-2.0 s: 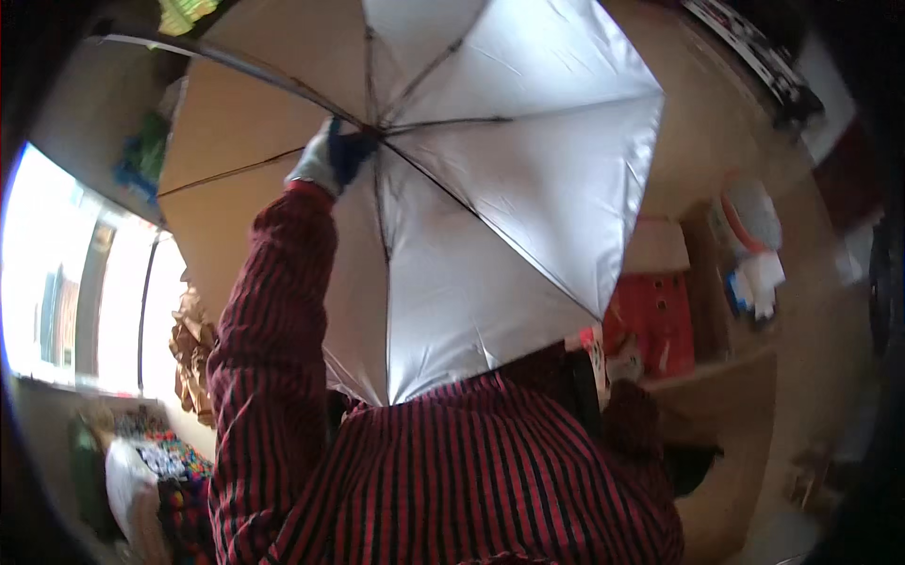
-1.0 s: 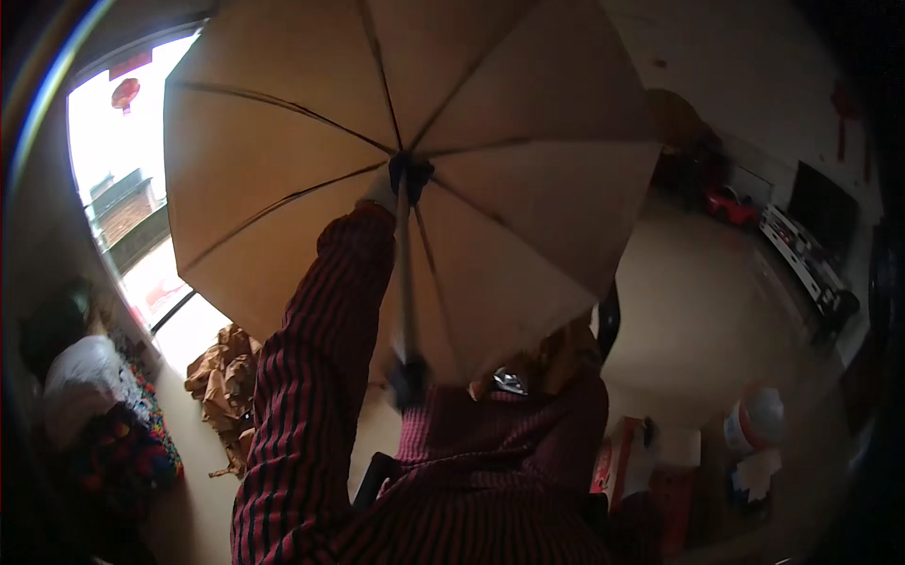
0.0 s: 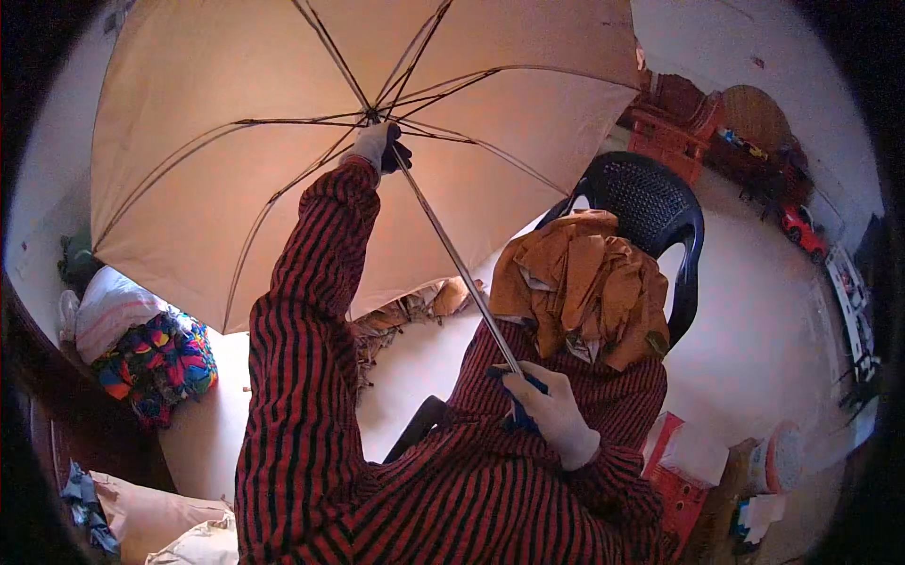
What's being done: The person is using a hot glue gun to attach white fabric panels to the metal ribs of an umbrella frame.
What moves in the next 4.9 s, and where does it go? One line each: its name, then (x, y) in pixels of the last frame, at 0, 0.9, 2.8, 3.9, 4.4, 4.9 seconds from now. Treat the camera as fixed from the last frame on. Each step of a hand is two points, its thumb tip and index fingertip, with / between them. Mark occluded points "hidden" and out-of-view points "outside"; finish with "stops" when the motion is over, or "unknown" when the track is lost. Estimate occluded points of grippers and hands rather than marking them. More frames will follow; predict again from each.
tan umbrella with silver lining: (372, 119) (437, 229) hidden hidden hidden hidden
left hand: (396, 130)/(398, 137) (413, 349)/(428, 340) (339, 344)/(336, 340) (517, 358)/(520, 351) (509, 351)/(510, 345) (511, 351)/(516, 342)
right hand: (508, 376)/(497, 377) (475, 315)/(472, 324) (491, 372)/(493, 357) (541, 313)/(564, 308) (617, 227)/(617, 238) (658, 222)/(654, 235)

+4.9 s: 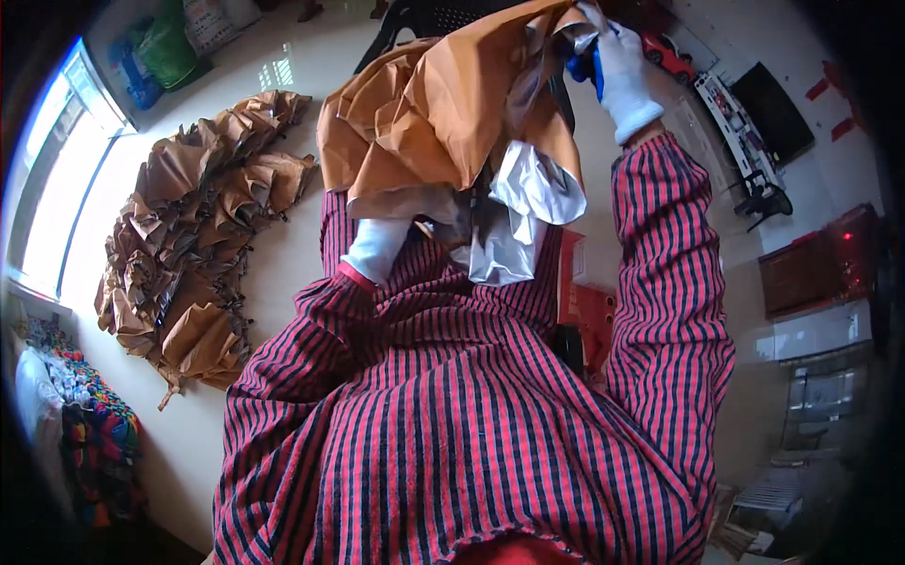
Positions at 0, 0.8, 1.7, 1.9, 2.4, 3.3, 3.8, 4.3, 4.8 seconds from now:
tan umbrella with silver lining: (460, 120) (466, 124) (410, 130) (425, 117) (423, 120) (362, 152) (397, 142) (204, 128) (161, 56)
left hand: (405, 201)/(406, 188) (460, 218)/(466, 223) (458, 218)/(457, 204) (460, 195)/(455, 181) (471, 242)/(475, 216) (446, 225)/(448, 208) (376, 192)/(377, 182) (256, 151)/(251, 142) (194, 74)/(219, 77)
right hand: (589, 13)/(579, 28) (580, 6)/(565, 25) (491, 216)/(497, 168) (580, 148)/(581, 126) (555, 65)/(542, 29) (458, 271)/(456, 274) (447, 223)/(438, 210) (343, 270)/(351, 281) (330, 218)/(338, 262)

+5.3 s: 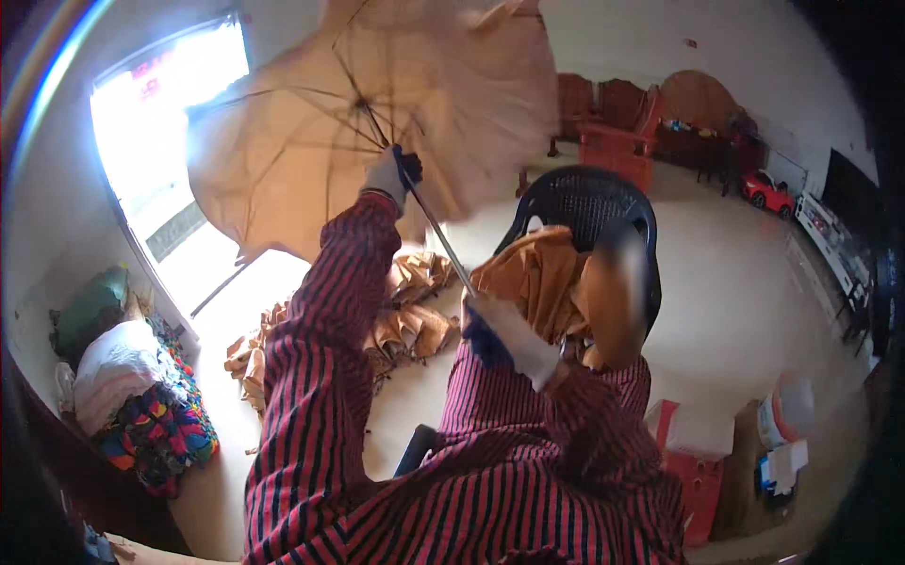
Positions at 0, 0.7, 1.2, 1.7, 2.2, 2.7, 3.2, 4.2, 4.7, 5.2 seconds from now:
tan umbrella with silver lining: (363, 113) (376, 88) (392, 85) (467, 187) (562, 238) (549, 253) (554, 254) (551, 253) (545, 253) (556, 254)
left hand: (396, 141)/(410, 152) (383, 97)/(385, 105) (365, 79)/(376, 83) (484, 188)/(484, 179) (550, 226)/(558, 244) (516, 373)/(517, 389) (524, 382)/(520, 396) (525, 383)/(519, 394) (518, 385)/(511, 394) (525, 383)/(518, 392)
right hand: (484, 286)/(474, 319) (526, 349)/(509, 386) (522, 377)/(491, 404) (553, 371)/(550, 366) (572, 382)/(576, 387) (564, 390)/(565, 394) (548, 395)/(554, 399) stops

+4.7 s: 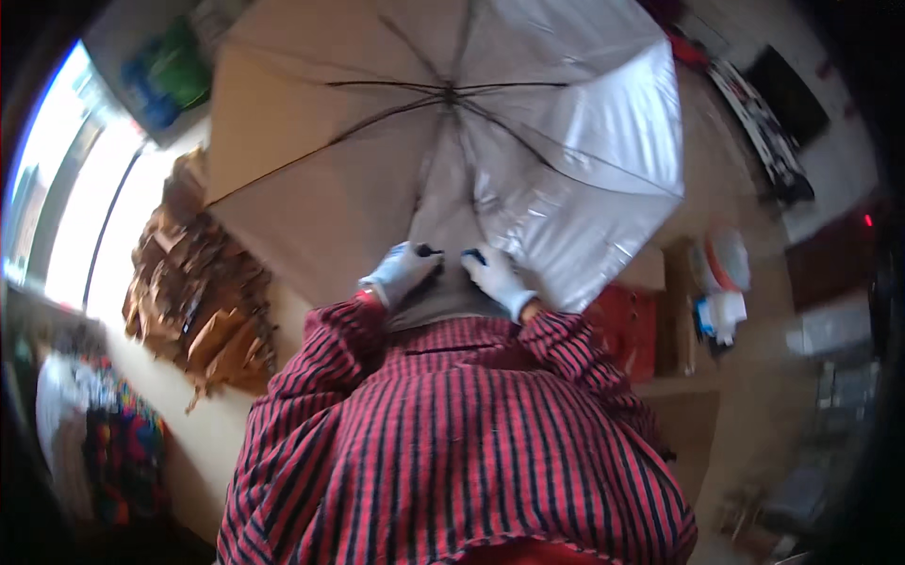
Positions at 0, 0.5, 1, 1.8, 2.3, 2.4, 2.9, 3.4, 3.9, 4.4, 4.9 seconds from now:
left hand: (443, 256)/(437, 265) (452, 256)/(445, 264) (431, 215)/(417, 210) (441, 213)/(431, 205) (435, 212)/(424, 204) (435, 214)/(425, 206) (436, 216)/(425, 207) (435, 218)/(426, 210) (435, 218)/(428, 211) (436, 217)/(426, 214) (425, 208)/(414, 198)
right hand: (471, 257)/(479, 260) (476, 258)/(483, 262) (492, 218)/(508, 206) (524, 204)/(530, 195) (559, 172)/(566, 154) (566, 168)/(568, 153) (574, 147)/(575, 138) (561, 83)/(552, 66) (553, 78)/(552, 70) (558, 138)/(561, 117) (681, 324)/(684, 323)

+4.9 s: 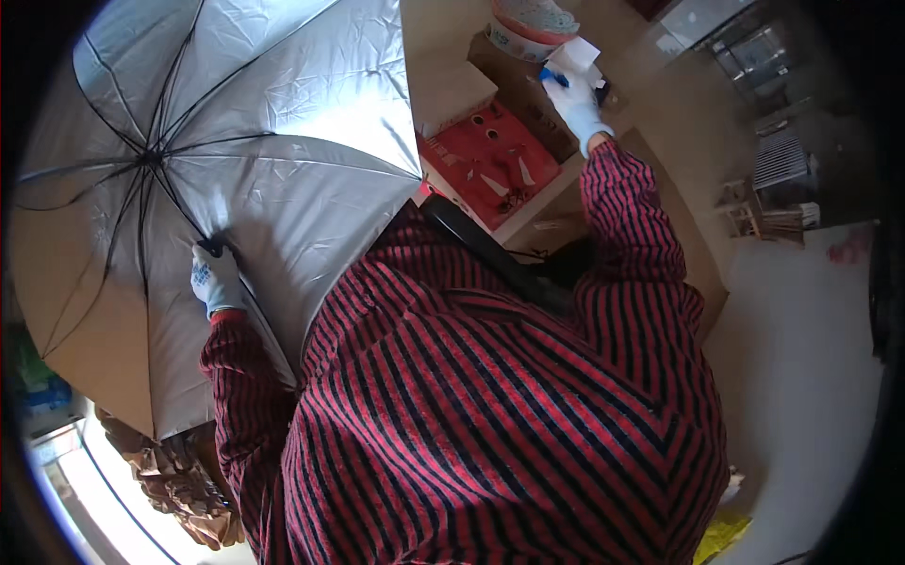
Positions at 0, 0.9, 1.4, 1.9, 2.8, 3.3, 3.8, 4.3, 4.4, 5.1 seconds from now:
red glue gun: hidden hidden (546, 114) (213, 167) (228, 193) (225, 200) (222, 210) (229, 206) stops
left hand: (224, 245)/(210, 248) (229, 254)/(216, 258) (229, 251)/(214, 256) (231, 244)/(217, 248) (208, 228)/(198, 228) (208, 231)/(203, 228) (208, 236)/(203, 232) (206, 236)/(205, 235) stops
right hand: (545, 83)/(548, 79) (525, 179)/(534, 172) (530, 120)/(530, 123) (220, 178)/(220, 179) (220, 209)/(227, 216) (216, 216)/(222, 222) (218, 224)/(224, 229) (222, 218)/(221, 226) (220, 218)/(219, 226) (221, 201)/(213, 219)

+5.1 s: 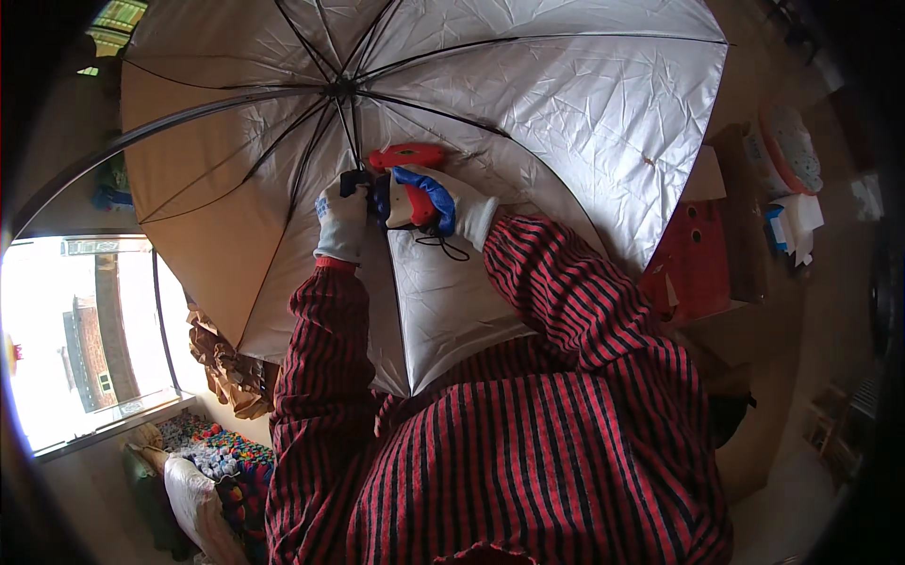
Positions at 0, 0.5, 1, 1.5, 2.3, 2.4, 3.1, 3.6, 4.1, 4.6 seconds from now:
tan umbrella with silver lining: (346, 96) (349, 95) (350, 97) (353, 97) (337, 74) (341, 80) (345, 90) (352, 81) (346, 84) (337, 87)
red glue gun: (407, 169) (409, 168) (401, 161) (402, 162) (417, 157) (437, 152) (425, 158) (408, 154) (408, 164) (402, 167)
left hand: (362, 179)/(363, 178) (364, 179)/(365, 177) (370, 182)/(370, 180) (381, 182)/(375, 182) (298, 153)/(278, 141) (326, 162)/(294, 148) (374, 194)/(364, 178) (375, 170)/(371, 164) (361, 172)/(362, 166) (352, 177)/(357, 171)
right hand: (402, 165)/(386, 181) (396, 168)/(383, 177) (378, 170)/(371, 181) (388, 180)/(388, 181) (410, 173)/(403, 171) (423, 171)/(422, 164) (410, 171)/(412, 173) (392, 169)/(398, 179) (398, 165)/(387, 167) (401, 167)/(389, 170)

